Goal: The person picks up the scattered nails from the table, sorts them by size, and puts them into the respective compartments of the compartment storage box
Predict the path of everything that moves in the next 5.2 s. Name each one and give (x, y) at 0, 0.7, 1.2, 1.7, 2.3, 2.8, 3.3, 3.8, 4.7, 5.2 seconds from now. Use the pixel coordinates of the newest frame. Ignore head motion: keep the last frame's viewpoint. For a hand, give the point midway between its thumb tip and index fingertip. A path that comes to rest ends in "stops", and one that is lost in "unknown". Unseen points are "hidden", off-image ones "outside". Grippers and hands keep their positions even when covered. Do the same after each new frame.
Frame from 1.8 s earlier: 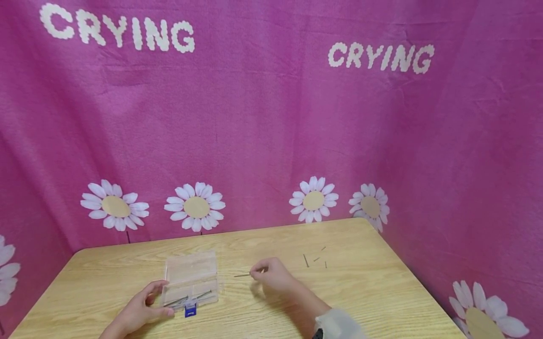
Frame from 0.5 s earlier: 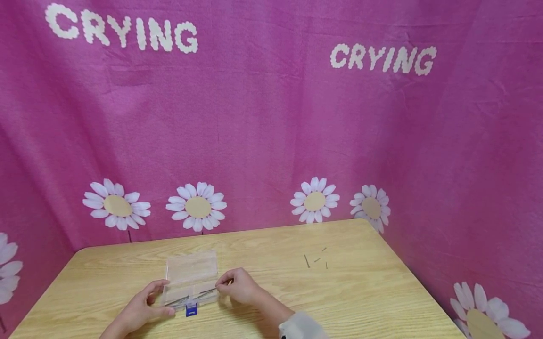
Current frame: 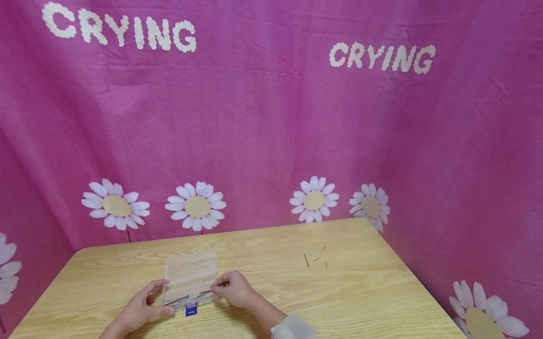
long dark nail: (306, 260) (306, 260) (306, 260) (306, 260) (306, 260) (306, 260) (306, 260) (305, 260) (297, 259) (288, 263)
right hand: (218, 284) (233, 276) (252, 268) (275, 260) (299, 254) (309, 256) (309, 261) (313, 261) (306, 259) (298, 262)

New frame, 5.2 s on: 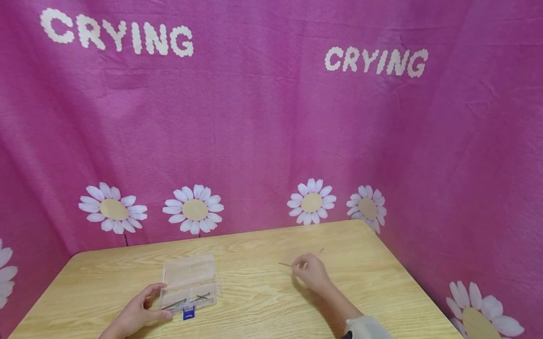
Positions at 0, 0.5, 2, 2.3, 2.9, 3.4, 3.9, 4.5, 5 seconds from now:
long dark nail: (286, 265) (273, 268) (239, 284) (228, 286) (212, 292) (205, 294) (203, 296) (202, 296) hidden
right hand: (296, 264) (284, 266) (251, 279) (241, 281) (227, 284) (219, 288) (216, 289) (222, 284) (248, 273)

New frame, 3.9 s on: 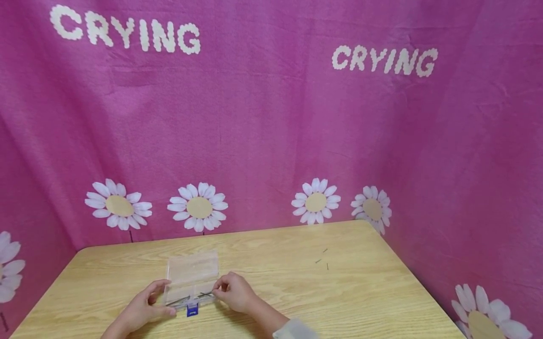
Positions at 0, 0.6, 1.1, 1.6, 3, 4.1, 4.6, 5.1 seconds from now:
short thin nail: (327, 266) (327, 266) (327, 266) (327, 266) (327, 266) (324, 263) (316, 262) (303, 261)
right hand: (220, 287) (226, 282) (252, 272) (280, 263) (329, 263) (327, 261) (318, 259) (306, 259)

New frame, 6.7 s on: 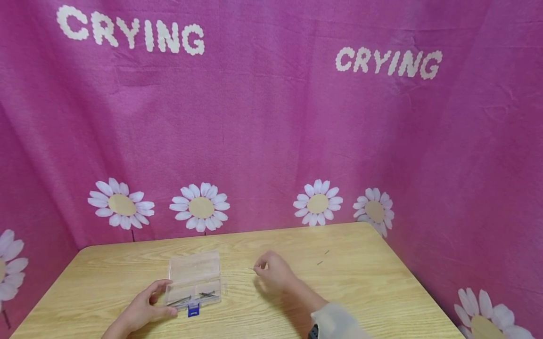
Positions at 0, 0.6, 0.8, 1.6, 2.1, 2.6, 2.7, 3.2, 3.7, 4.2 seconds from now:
short thin nail: (252, 268) (228, 275) (220, 276) (212, 282) hidden hidden hidden hidden hidden hidden
right hand: (259, 265) (237, 270) (229, 272) (222, 277) (219, 275) (240, 267) (245, 265) (272, 258) (299, 253) (317, 255)

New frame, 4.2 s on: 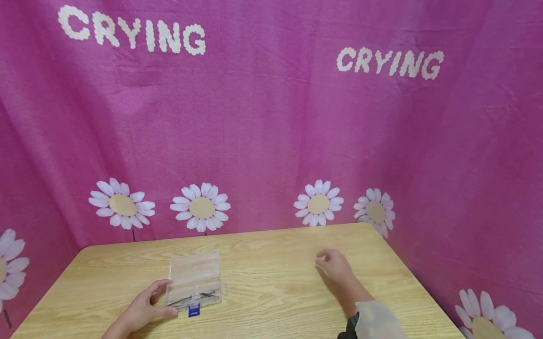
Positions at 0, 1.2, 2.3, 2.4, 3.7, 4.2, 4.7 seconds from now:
short thin nail: hidden (320, 264) (312, 262) (309, 261) (262, 266) (244, 269) (226, 274)
right hand: (318, 255) (325, 260) (317, 261) (315, 260) (271, 263) (254, 267) (237, 271)

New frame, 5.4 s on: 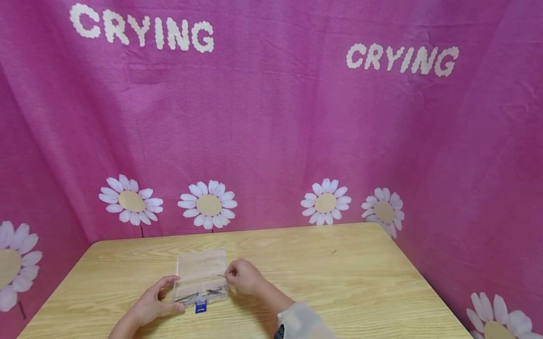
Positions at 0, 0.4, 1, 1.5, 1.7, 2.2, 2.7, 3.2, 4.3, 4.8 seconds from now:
right hand: (232, 272) (229, 274) (233, 268) (256, 262) (267, 259) (298, 249) (327, 246) (338, 248) unknown

